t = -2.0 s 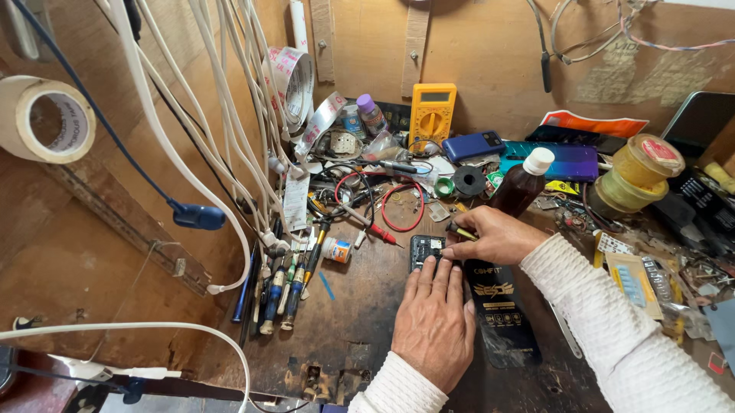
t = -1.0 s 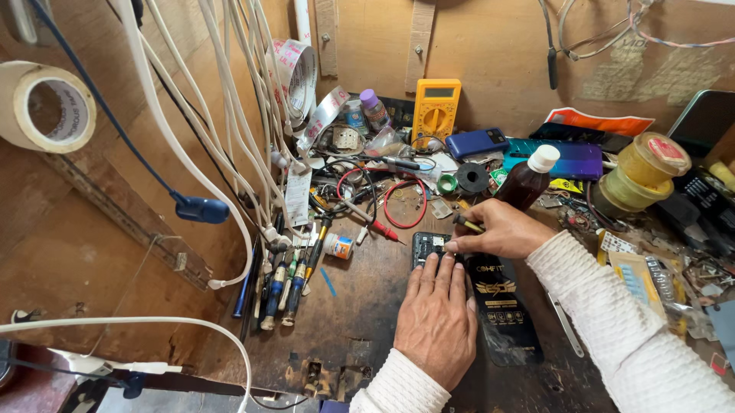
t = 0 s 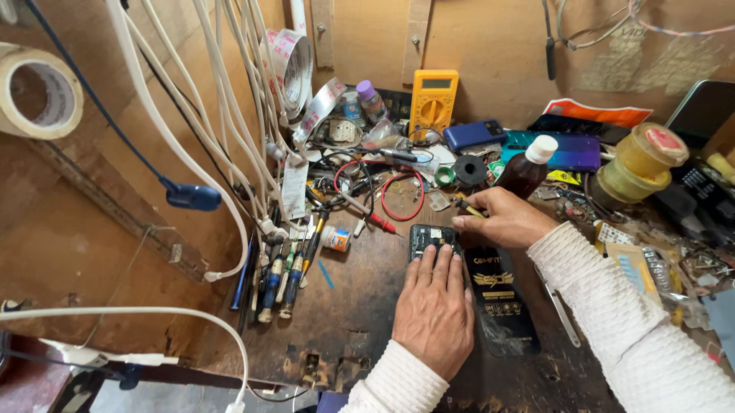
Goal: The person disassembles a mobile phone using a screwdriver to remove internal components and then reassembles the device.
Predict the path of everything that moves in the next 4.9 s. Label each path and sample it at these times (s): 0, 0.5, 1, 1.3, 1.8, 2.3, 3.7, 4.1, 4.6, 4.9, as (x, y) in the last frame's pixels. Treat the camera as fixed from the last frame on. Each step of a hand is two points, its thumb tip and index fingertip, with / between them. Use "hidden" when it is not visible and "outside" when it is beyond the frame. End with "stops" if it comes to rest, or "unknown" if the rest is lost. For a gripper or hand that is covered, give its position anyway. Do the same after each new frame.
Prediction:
small yellow screwdriver with black cap: (473, 211) (465, 222) (464, 222) (476, 202) (480, 221) (485, 217) (481, 221) (482, 223) (480, 223) (542, 203)
left hand: (467, 290)/(452, 255) (468, 292)/(451, 258) (468, 290)/(451, 257) (466, 292)/(451, 256) (467, 288)/(450, 255) (467, 287)/(451, 253) (453, 282)/(440, 237) (440, 282)/(435, 238) (452, 300)/(453, 257) (450, 298)/(454, 256)
right hand: (456, 223)/(465, 222) (448, 241)/(455, 235) (447, 239)/(459, 236) (452, 214)/(462, 216) (449, 238)/(475, 233) (450, 229)/(475, 226) (448, 238)/(479, 236) (448, 240)/(481, 239) (445, 237)/(476, 234) (519, 207)/(518, 210)

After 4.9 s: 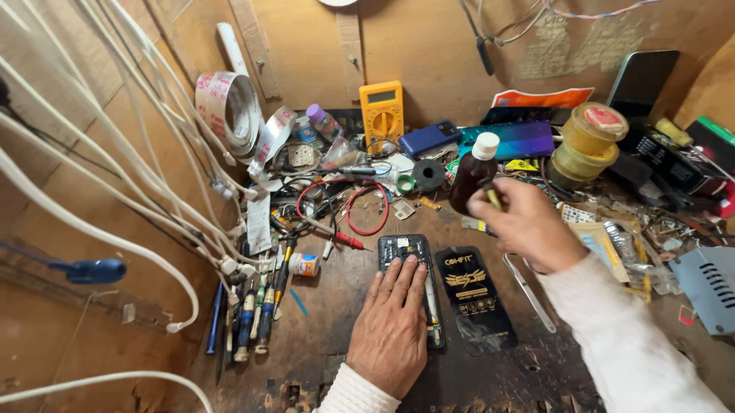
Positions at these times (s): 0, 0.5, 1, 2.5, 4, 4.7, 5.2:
small yellow screwdriver with black cap: (495, 200) (574, 234) (534, 215) (540, 218) (469, 243) (462, 246) (467, 243)
left hand: (419, 309)/(418, 266) (450, 321)/(420, 264) (447, 322)/(417, 264) (446, 323)/(415, 265) (411, 288)/(406, 258) (429, 249)/(435, 242) (429, 250)/(431, 240)
right hand: (473, 207)/(475, 209) (548, 240)/(553, 238) (512, 236)/(528, 215) (519, 238)/(534, 234) (455, 250)/(465, 252) (442, 254)/(448, 247) (440, 257)/(451, 252)

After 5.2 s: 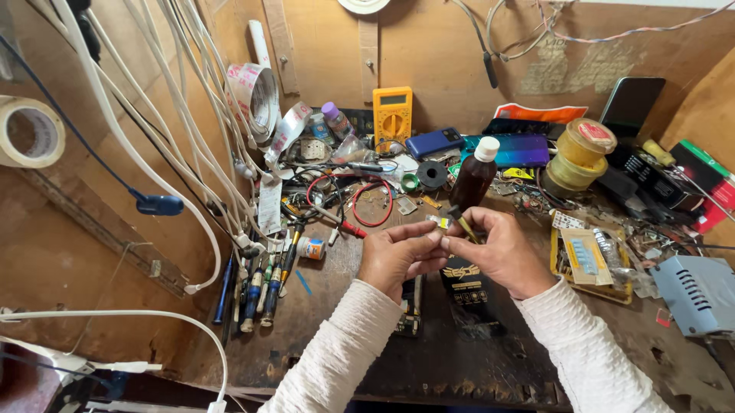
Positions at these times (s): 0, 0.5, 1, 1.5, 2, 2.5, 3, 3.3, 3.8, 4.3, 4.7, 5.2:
small yellow screwdriver with black cap: (467, 229) (472, 233) (481, 236) (471, 243) (458, 245) (465, 233) (442, 225) (435, 227) (433, 227) (436, 222) (470, 190) (470, 208)
left hand: (433, 234)/(434, 227) (436, 237)/(423, 232) (433, 233)/(433, 233) (432, 233)/(425, 237) (433, 235)/(419, 237) (411, 240)/(414, 231) (426, 270)/(414, 242) (424, 272)/(411, 243) stops
right hand: (442, 240)/(452, 237) (452, 243)/(453, 242) (456, 241)/(455, 238) (449, 245)/(458, 243) (444, 248)/(452, 237) (453, 237)/(463, 234) (437, 232)/(444, 224) (430, 233)/(437, 225) (428, 233)/(435, 225) (429, 228)/(435, 223) (455, 191)/(450, 200) (461, 206)/(467, 199)

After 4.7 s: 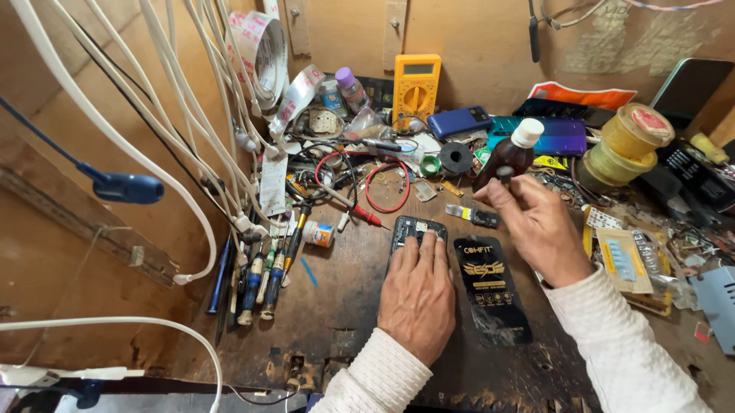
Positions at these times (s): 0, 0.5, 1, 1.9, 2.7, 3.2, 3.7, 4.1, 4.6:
small yellow screwdriver with black cap: (509, 187) (506, 207) (496, 213) (486, 212) (483, 214) (480, 216) (504, 221) (499, 220) (495, 222)
right hand: (491, 187)/(482, 196) (497, 205)/(503, 196) (481, 215)/(513, 180) (474, 213)/(496, 188) (470, 215)/(490, 198) (466, 217)/(484, 206) (491, 220)/(514, 205) (486, 220)/(509, 204) (484, 220)/(504, 207)

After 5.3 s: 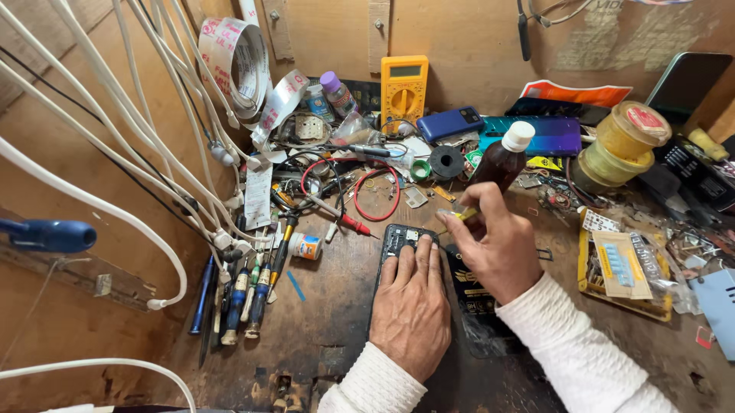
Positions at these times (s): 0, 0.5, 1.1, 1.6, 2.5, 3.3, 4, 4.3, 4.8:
left hand: (440, 288)/(428, 243) (438, 288)/(427, 243) (441, 293)/(425, 246) (445, 284)/(430, 255) (443, 288)/(429, 259) (443, 286)/(430, 245) (440, 289)/(427, 249) stops
right hand: (446, 215)/(469, 199) (458, 215)/(470, 197) (458, 216)/(473, 196) (458, 216)/(472, 199) (454, 220)/(469, 203) (441, 214)/(450, 189) stops

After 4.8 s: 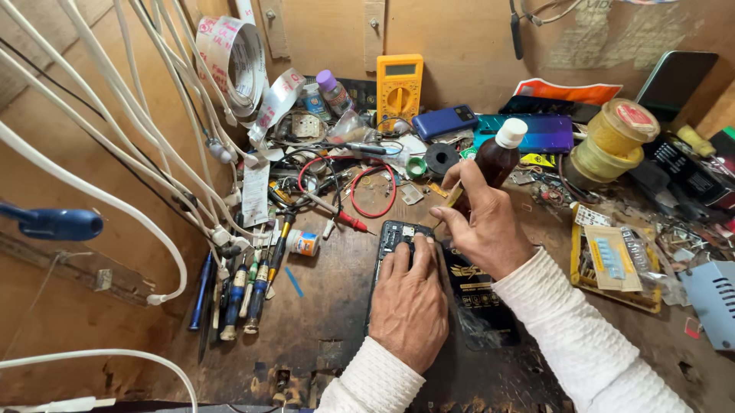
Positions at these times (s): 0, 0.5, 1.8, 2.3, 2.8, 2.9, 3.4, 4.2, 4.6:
small yellow screwdriver with black cap: (451, 201) (453, 206) (455, 203) (450, 202) (455, 196) (451, 196) (457, 207) (468, 213) (460, 215)
right hand: (437, 208)/(453, 184) (436, 208)/(457, 186) (439, 215)/(452, 191) (441, 209)/(453, 184) (440, 204)/(453, 181) (443, 207)/(456, 187) (440, 214)/(453, 194) (456, 212)/(478, 192) (449, 213)/(468, 203)

